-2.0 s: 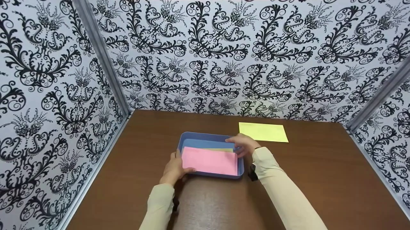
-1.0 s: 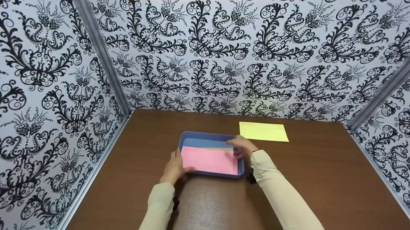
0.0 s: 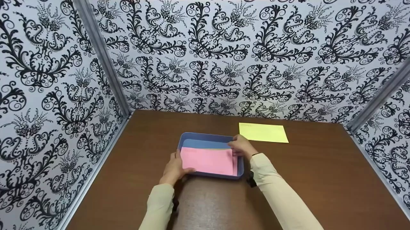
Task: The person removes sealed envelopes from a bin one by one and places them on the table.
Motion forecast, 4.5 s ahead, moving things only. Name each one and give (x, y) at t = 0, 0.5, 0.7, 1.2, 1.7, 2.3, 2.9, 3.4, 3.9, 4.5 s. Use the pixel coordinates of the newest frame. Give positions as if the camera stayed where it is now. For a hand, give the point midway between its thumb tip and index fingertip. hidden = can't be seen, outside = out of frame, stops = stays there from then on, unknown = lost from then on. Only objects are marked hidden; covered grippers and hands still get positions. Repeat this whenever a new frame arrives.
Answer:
pink envelope: (207, 161) (207, 160) (207, 160) (207, 160) (207, 160) (207, 160) (207, 159) (207, 157) (207, 155) (209, 153)
right hand: (232, 144) (233, 146) (232, 148) (232, 152) (232, 156) (231, 161) (231, 160) (231, 156) (232, 154) (235, 151)

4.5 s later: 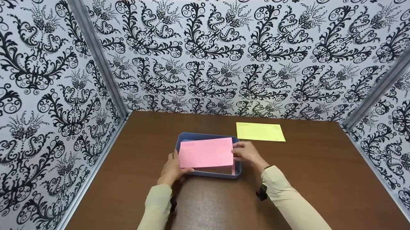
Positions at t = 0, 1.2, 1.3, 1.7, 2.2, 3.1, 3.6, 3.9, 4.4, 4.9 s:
pink envelope: (206, 153) (211, 150) (211, 149) (213, 148) (217, 146) (232, 142) (240, 141) (244, 141) (253, 141) (259, 141)
right hand: (232, 151) (237, 149) (238, 149) (239, 148) (244, 145) (260, 144) (267, 145) (273, 146) (281, 146) (287, 148)

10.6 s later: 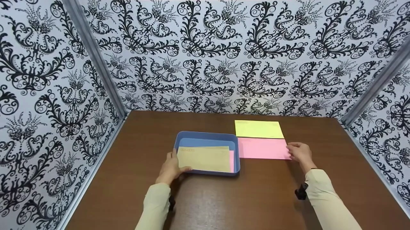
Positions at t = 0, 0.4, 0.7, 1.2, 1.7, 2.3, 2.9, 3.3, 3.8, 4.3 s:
right hand: (289, 147) (283, 145) (277, 141) (270, 135) (265, 133) (259, 133) (254, 134) (250, 135) (245, 137) (241, 137)

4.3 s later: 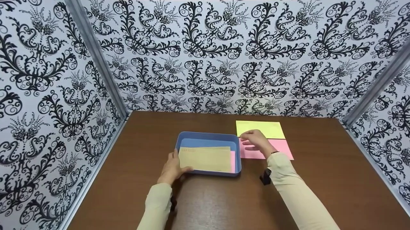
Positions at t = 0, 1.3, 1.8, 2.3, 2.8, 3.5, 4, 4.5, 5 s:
right hand: (242, 138) (234, 143) (232, 148) (229, 150) (228, 149) (227, 149) (227, 148) (229, 148) (230, 149)

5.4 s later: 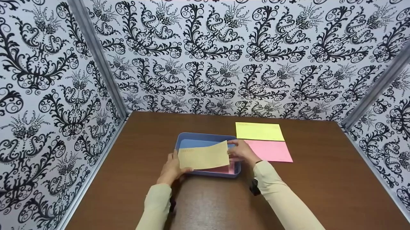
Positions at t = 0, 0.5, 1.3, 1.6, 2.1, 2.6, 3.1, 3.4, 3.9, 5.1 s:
tan envelope: (204, 157) (204, 157) (205, 153) (207, 151) (210, 150) (214, 148) (219, 148) (221, 147) (226, 149) (237, 152)
right hand: (229, 149) (228, 149) (230, 150) (233, 149) (237, 149) (241, 147) (246, 147) (248, 147) (252, 149) (266, 155)

